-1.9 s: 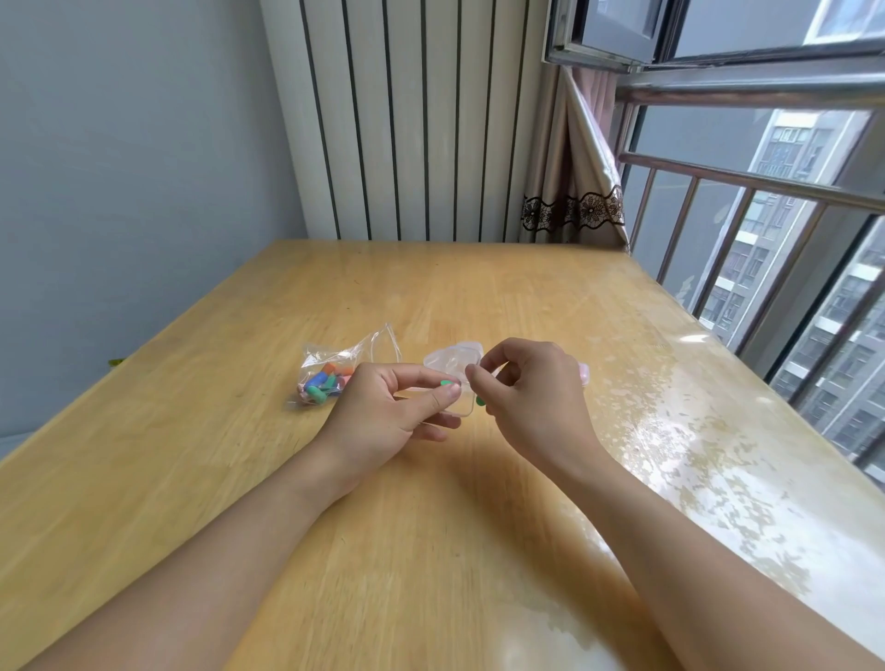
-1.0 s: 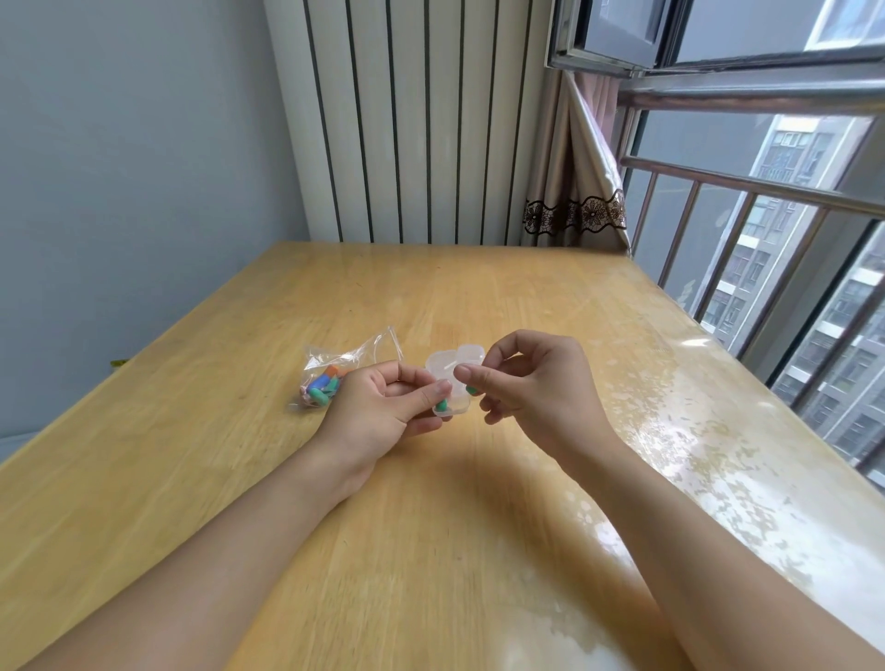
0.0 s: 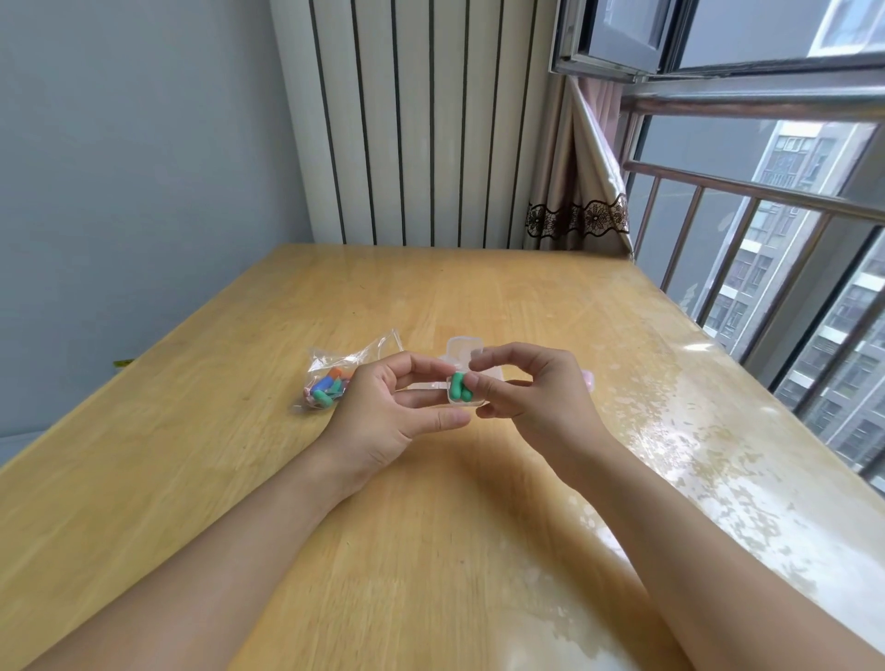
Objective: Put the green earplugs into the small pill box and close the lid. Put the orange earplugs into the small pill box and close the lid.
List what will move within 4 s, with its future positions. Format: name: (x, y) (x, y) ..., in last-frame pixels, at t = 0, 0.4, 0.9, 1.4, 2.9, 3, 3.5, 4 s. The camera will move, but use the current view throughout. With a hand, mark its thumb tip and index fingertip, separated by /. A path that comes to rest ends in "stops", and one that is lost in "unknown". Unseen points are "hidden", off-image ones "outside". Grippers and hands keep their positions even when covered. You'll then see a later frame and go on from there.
clear plastic bag of earplugs: (342, 379) (342, 379) (342, 379) (342, 379) (398, 398) (410, 408) (404, 414) (415, 413)
small clear pill box: (466, 386) (465, 378) (458, 374) (462, 380) (560, 394) stops
green earplug: (466, 394) (469, 382) (465, 375) (469, 382) hidden hidden hidden hidden
left hand: (470, 419)/(456, 377) (465, 402)/(453, 372) (455, 385)/(451, 360) (462, 391)/(453, 377) (411, 411)/(414, 349) (421, 420)/(427, 355) (411, 440)/(405, 365) (403, 443)/(428, 365)
right hand: (466, 377)/(472, 373) (474, 362)/(486, 353) (458, 400)/(454, 365) (457, 392)/(453, 378) (440, 394)/(427, 377) (434, 396)/(425, 397) (426, 431)/(417, 401) (446, 416)/(457, 434)

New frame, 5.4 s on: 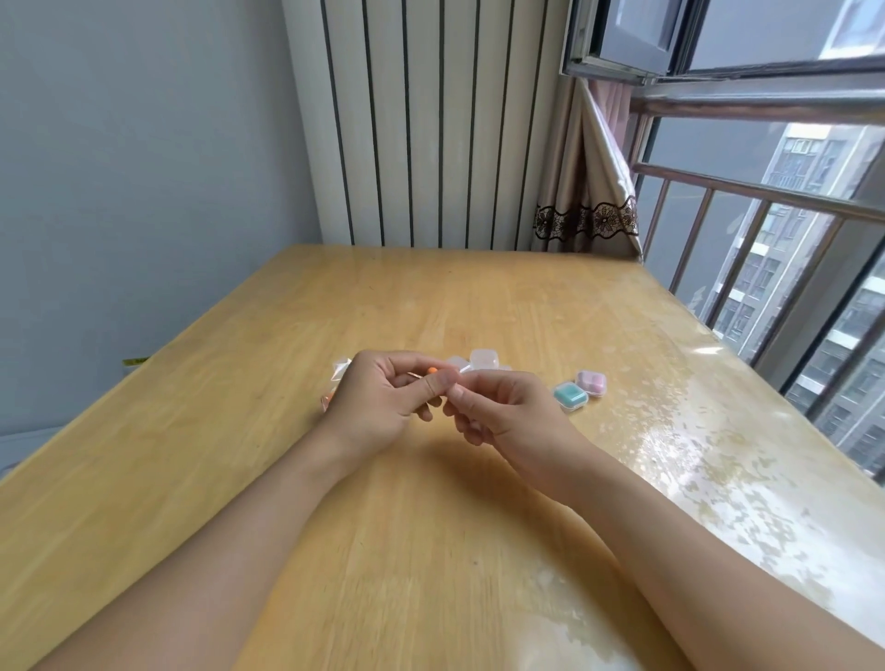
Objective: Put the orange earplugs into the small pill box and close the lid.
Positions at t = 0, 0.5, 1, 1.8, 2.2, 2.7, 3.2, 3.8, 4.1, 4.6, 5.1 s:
small clear pill box: hidden (464, 395) (459, 367) (455, 397) (455, 404) (475, 383) (480, 436) stops
orange earplug: (433, 371) (422, 368) (426, 379) (433, 398) (437, 406) (433, 394) (428, 382) (457, 398) (459, 407) (491, 419) (488, 437)
orange earplug: hidden (409, 378) (419, 378) (424, 408) (427, 414) hidden hidden hidden hidden (461, 391) (467, 405)
left hand: (459, 371)/(460, 376) (412, 357)/(425, 354) (465, 366)/(458, 383) (469, 396)/(466, 409) (466, 413)/(469, 421) (451, 399)/(468, 406) (426, 388)/(457, 378) (460, 384)/(460, 381) (463, 388)/(460, 377) (456, 393)/(466, 384) (471, 413)/(469, 405)
right hand: (450, 391)/(443, 413) (458, 411)/(466, 385) (472, 370)/(463, 361) (460, 394)/(462, 382) (457, 406)/(449, 403) (513, 379)/(491, 368) (509, 396)/(482, 390) (465, 395)/(464, 377) (463, 404)/(462, 390) (500, 417)/(485, 417) (501, 437)/(480, 432)

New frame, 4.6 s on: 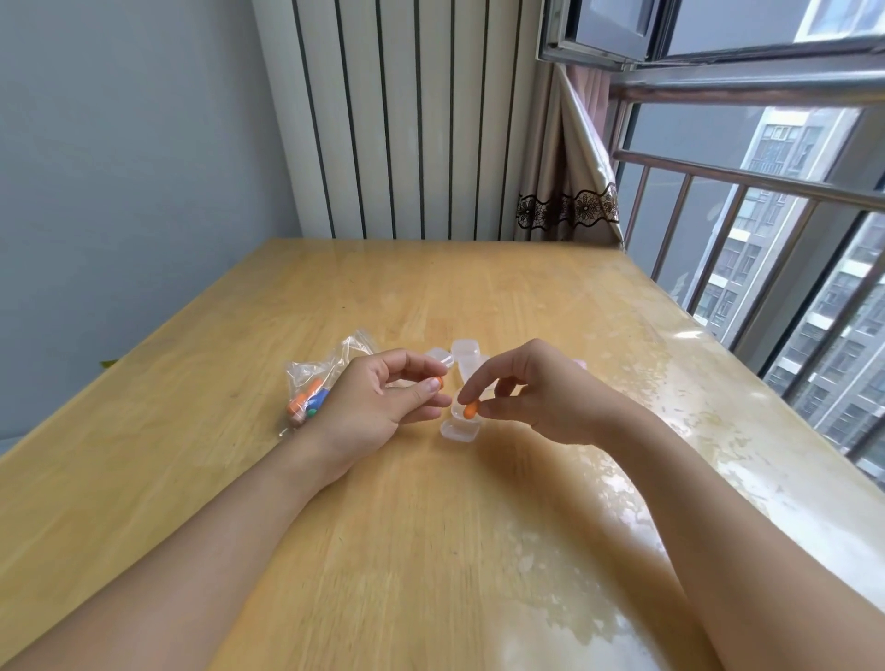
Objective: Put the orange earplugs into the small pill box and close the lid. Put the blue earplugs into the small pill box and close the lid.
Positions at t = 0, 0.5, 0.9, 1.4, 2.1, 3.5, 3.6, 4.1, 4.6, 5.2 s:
small clear pill box: (462, 425) (462, 425) (463, 429) (463, 435) (459, 435) (463, 426) (464, 428) (459, 384) (501, 393) (527, 380)
orange earplug: (470, 410) (468, 427) (468, 431) (468, 436) (465, 428) (471, 432) (472, 433) hidden hidden hidden
orange earplug: (440, 382) (446, 396) (449, 401) (452, 407) (452, 427) (457, 430) (458, 432) hidden hidden hidden
left hand: (435, 384)/(444, 375) (450, 403)/(448, 396) (458, 403)/(453, 387) (466, 432)/(452, 390) (443, 430)/(461, 402) (465, 448)/(467, 407) (462, 458)/(469, 412) (463, 407)/(462, 378) (434, 400)/(431, 360) (436, 385)/(410, 340)
right hand: (480, 407)/(465, 407) (481, 427)/(460, 423) (445, 426)/(444, 406) (451, 430)/(447, 398) (451, 444)/(443, 406) (484, 445)/(467, 418) (479, 450)/(464, 418) (453, 393)/(457, 382) (495, 391)/(492, 385) (496, 377)/(502, 361)

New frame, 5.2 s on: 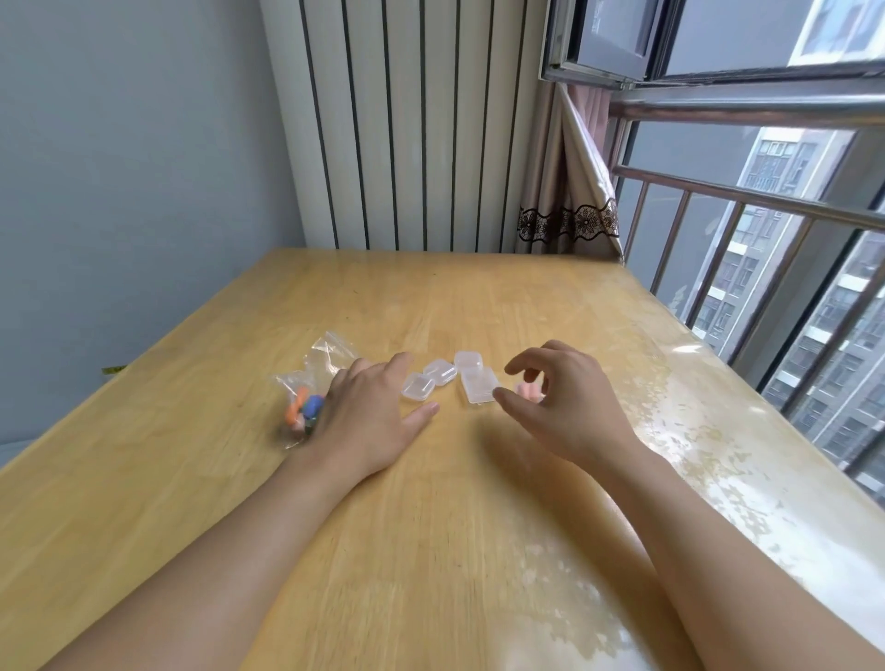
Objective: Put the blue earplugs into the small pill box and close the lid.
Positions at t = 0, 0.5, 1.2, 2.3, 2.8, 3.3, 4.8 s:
clear plastic bag of earplugs: (310, 392) (310, 392) (310, 392) (310, 392) (310, 392) (310, 392) (428, 385)
small clear pill box: (418, 387) (451, 372) (447, 386) (452, 400) (460, 392) (468, 428) (464, 432)
left hand: (439, 397)/(414, 351) (441, 392)/(448, 360) (469, 399)/(462, 372) (459, 415)/(460, 401) (439, 378)/(449, 381) (450, 432)/(442, 408) (436, 422)/(418, 342)
right hand: (499, 389)/(505, 374) (451, 392)/(458, 365) (463, 365)/(447, 391) (454, 396)/(451, 393) (489, 380)/(462, 382) (495, 410)/(489, 418) (466, 393)/(450, 374)

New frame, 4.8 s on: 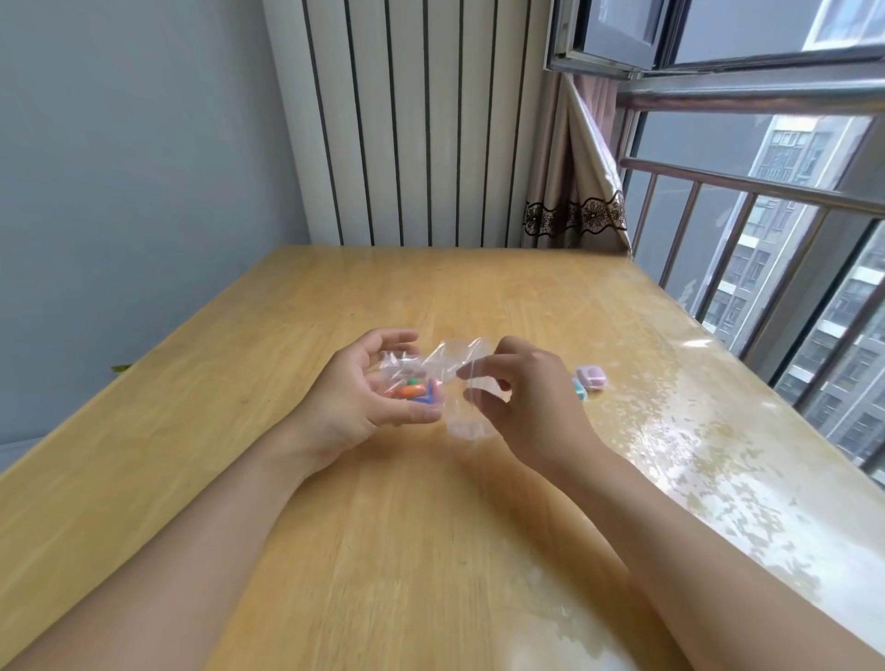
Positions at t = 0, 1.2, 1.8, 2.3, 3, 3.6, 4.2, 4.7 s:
clear plastic bag of earplugs: (431, 380) (447, 385) (449, 386) (449, 386) (453, 386) (447, 388) (444, 387) (435, 386)
blue earplug: hidden (439, 406) (447, 410) (437, 401) (448, 396) (458, 400) stops
left hand: (440, 418)/(422, 337) (427, 409)/(434, 357) (438, 414)/(443, 363) (435, 416)/(440, 365) (449, 411)/(446, 366) (462, 389)/(446, 368) (452, 370)/(450, 365) (460, 384)/(450, 370)
right hand: (471, 388)/(454, 370) (456, 401)/(466, 407) (454, 399)/(467, 409) (444, 404)/(457, 402) (448, 410)/(454, 405) (463, 408)/(481, 414) (461, 402)/(468, 401) (456, 406)/(470, 413)

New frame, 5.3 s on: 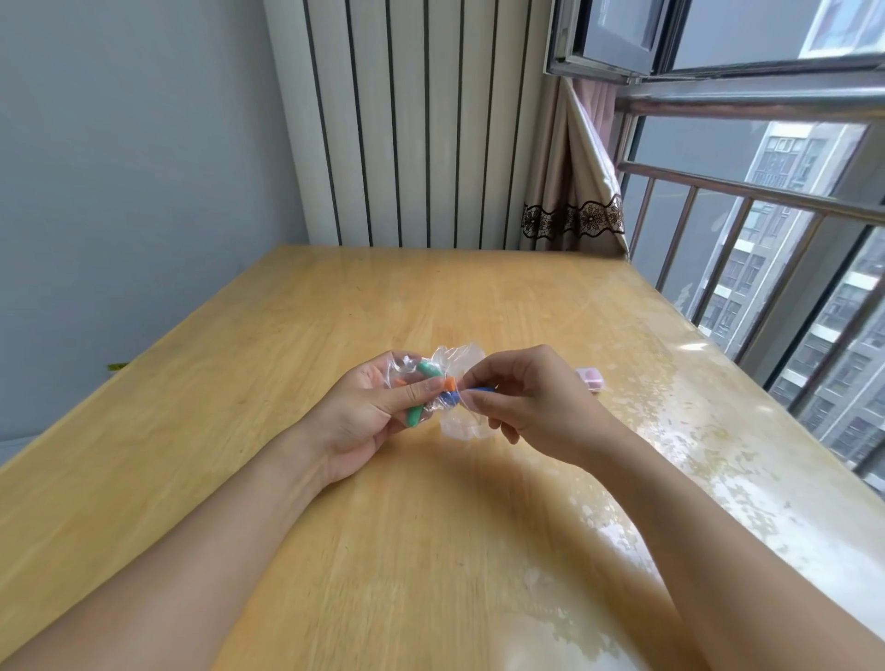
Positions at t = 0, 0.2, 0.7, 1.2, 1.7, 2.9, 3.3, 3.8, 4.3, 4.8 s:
clear plastic bag of earplugs: (429, 383) (435, 381) (389, 382) (337, 399) stops
blue earplug: (451, 397) (456, 391) (478, 362) (466, 396) (458, 422) (470, 438) (467, 435) stops
blue earplug: (483, 390) (481, 391) (505, 368) (493, 392) (481, 408) (485, 414) (475, 414) (475, 425) stops
left hand: (443, 385)/(434, 360) (442, 385)/(439, 359) (396, 380)/(396, 368) (472, 428)/(463, 368) (482, 453)/(463, 397) (478, 456)/(463, 420) (483, 455)/(467, 418) (485, 438)/(470, 428) (471, 434)/(468, 425) (474, 441)/(470, 424)
right hand: (466, 397)/(464, 401) (459, 401)/(464, 400) (486, 371)/(488, 378) (477, 398)/(475, 398) (466, 418)/(457, 414) (470, 426)/(474, 421) (477, 426)/(466, 413) (484, 422)/(464, 423) (481, 442)/(471, 431) (476, 434)/(481, 402)

